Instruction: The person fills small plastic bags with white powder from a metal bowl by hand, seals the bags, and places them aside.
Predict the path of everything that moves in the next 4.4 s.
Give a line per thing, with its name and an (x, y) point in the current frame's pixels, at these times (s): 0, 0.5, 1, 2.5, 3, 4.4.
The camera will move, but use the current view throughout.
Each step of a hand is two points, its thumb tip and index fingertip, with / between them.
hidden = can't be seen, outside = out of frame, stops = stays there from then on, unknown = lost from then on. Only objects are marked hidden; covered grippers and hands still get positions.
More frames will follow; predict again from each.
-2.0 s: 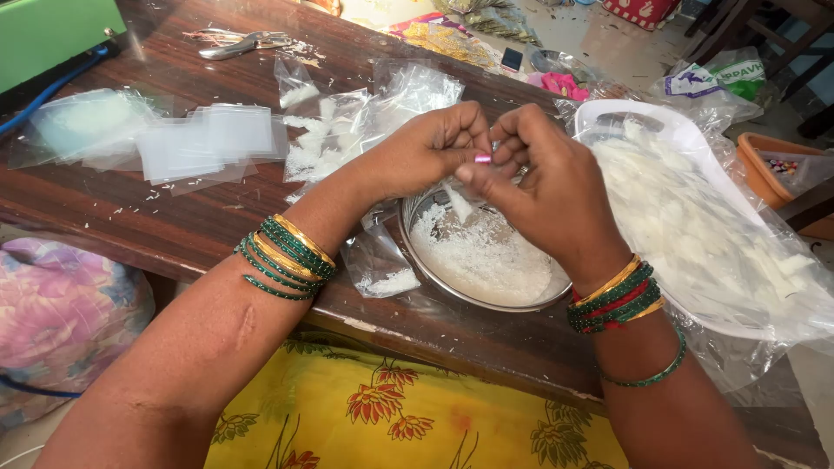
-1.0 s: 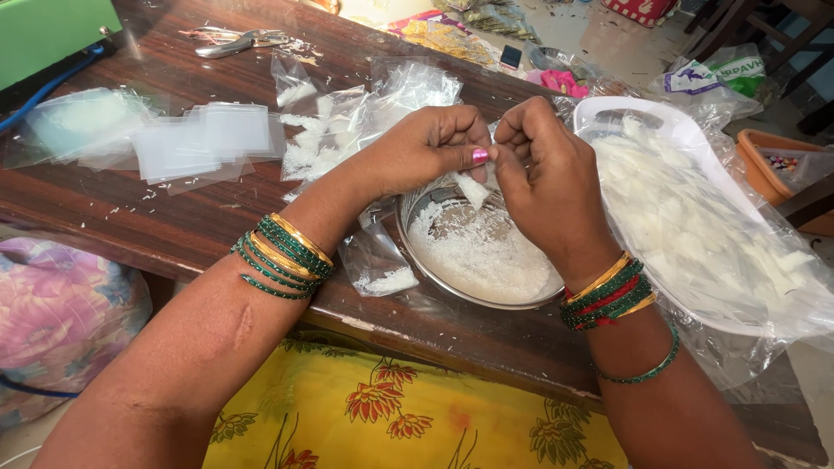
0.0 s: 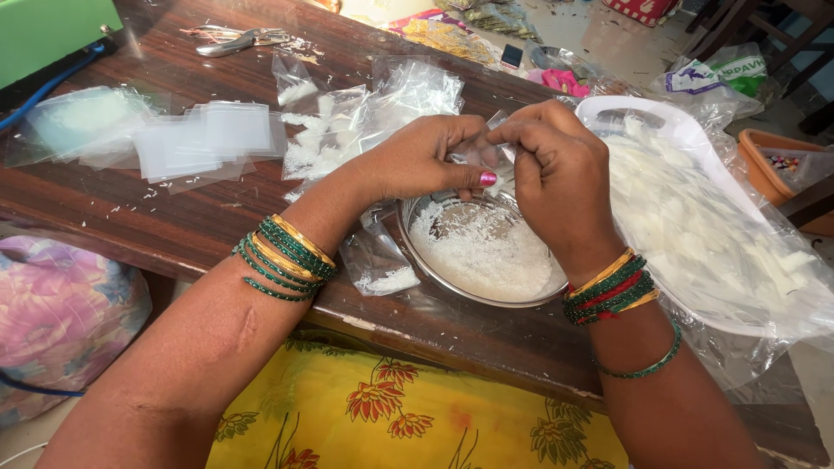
small clear plastic bag with white powder: (493, 159) (483, 168) (479, 169) (470, 177) (466, 178) (502, 166)
left hand: (490, 179)/(492, 163) (479, 188)/(492, 168) (465, 196)/(487, 169) (459, 201)/(474, 169) (466, 202)/(473, 175) (485, 181)/(490, 169)
right hand: (524, 148)/(497, 136) (513, 156)/(489, 143) (511, 159)/(487, 146) (495, 169)/(478, 158) (492, 173)/(481, 169) (514, 139)/(521, 129)

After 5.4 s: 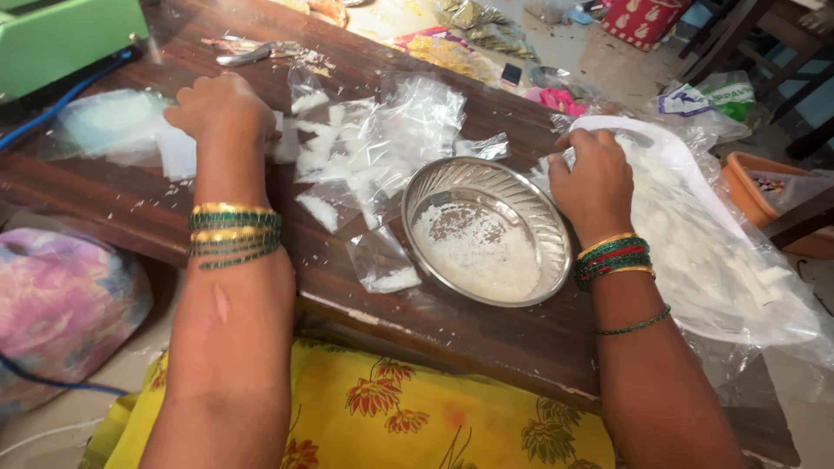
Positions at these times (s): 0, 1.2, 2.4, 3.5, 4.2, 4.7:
small clear plastic bag: hidden (466, 180) (460, 200) (469, 197) (492, 163) (492, 158)
left hand: (273, 136)/(233, 98) (464, 162)/(463, 164) (472, 182)/(459, 170) (473, 169)/(465, 168) (477, 182)/(477, 172) (477, 177)/(465, 176)
right hand: (553, 159)/(562, 147) (484, 182)/(482, 170) (485, 184)/(475, 144) (486, 175)/(476, 145) (512, 155)/(514, 147) (506, 162)/(494, 114)

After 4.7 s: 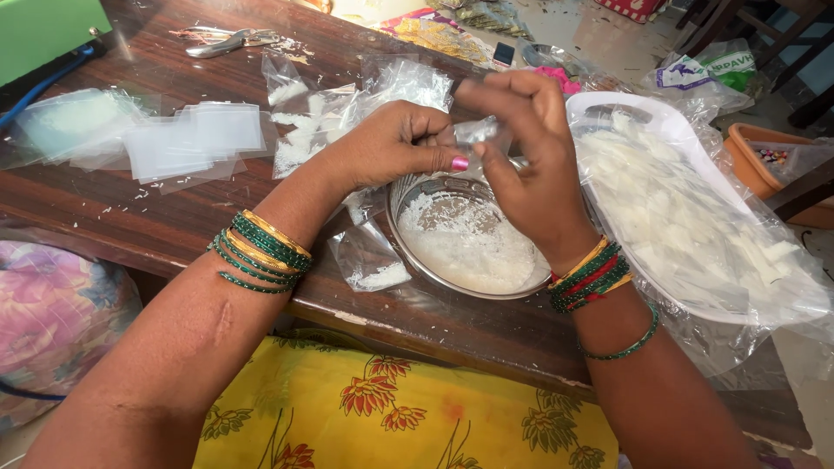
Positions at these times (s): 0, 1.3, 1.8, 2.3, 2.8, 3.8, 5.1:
small clear plastic bag: (474, 141) (433, 169) (429, 154) (440, 155) (445, 159) (441, 163) (438, 151)
left hand: (458, 161)/(446, 161) (450, 146)/(444, 136) (444, 185)/(488, 107) (450, 180)/(456, 146) (445, 182)/(472, 153) (449, 185)/(465, 161) (448, 174)/(460, 151)
right hand: (486, 145)/(468, 92) (456, 199)/(455, 172) (464, 199)/(423, 159) (461, 183)/(439, 164) (470, 231)/(472, 202) (466, 279)/(437, 251) (470, 170)/(460, 168)

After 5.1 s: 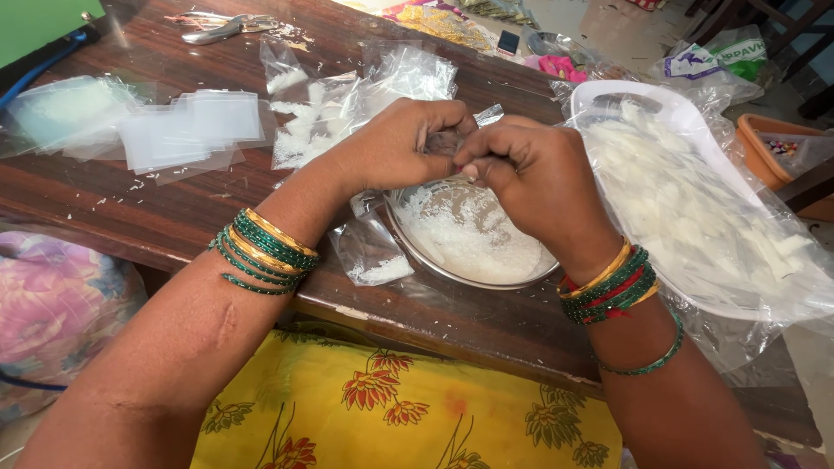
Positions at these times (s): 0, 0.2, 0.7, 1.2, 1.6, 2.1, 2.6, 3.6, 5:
small clear plastic bag: (443, 143) (443, 148) (439, 149) (432, 151) (429, 154) (432, 195) (430, 198) hidden hidden
left hand: (453, 167)/(465, 143) (457, 171)/(456, 147) (452, 176)/(456, 150) (449, 182)/(465, 148) (447, 180)/(473, 149) (443, 175)/(472, 148) stops
right hand: (476, 163)/(466, 161) (480, 148)/(464, 142) (467, 163)/(452, 150) (460, 168)/(446, 156) (454, 173)/(437, 162) (457, 177)/(436, 164) (456, 177)/(435, 165) (451, 183)/(431, 163) (451, 182)/(431, 166)

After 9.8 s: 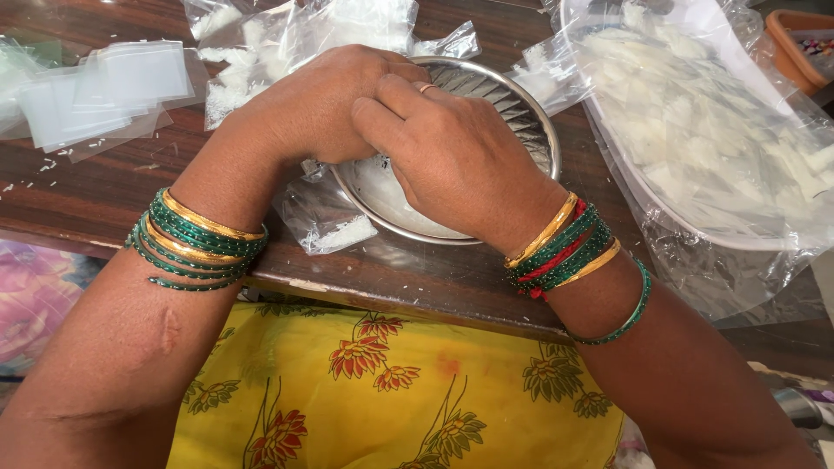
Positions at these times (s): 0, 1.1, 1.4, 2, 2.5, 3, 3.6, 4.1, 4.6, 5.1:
small clear plastic bag: hidden (401, 115) (397, 110) (410, 103) (397, 112) (402, 101) (399, 86) (402, 76) stops
left hand: (401, 135)/(425, 103) (405, 144)/(422, 107) (413, 148)/(432, 94) (421, 144)/(455, 40) (417, 158)/(452, 22) (417, 147)/(443, 9) (417, 134)/outside (415, 130)/(455, 2) (403, 137)/(448, 1) (410, 139)/outside
right hand: (402, 143)/(371, 119) (420, 225)/(404, 183) (430, 220)/(415, 207) (441, 118)/(431, 102) (416, 105)/(406, 88) (429, 99)/(425, 78) (416, 80)/(406, 60) (427, 68)/(426, 49) (437, 59)/(436, 42) (437, 72)/(433, 63)

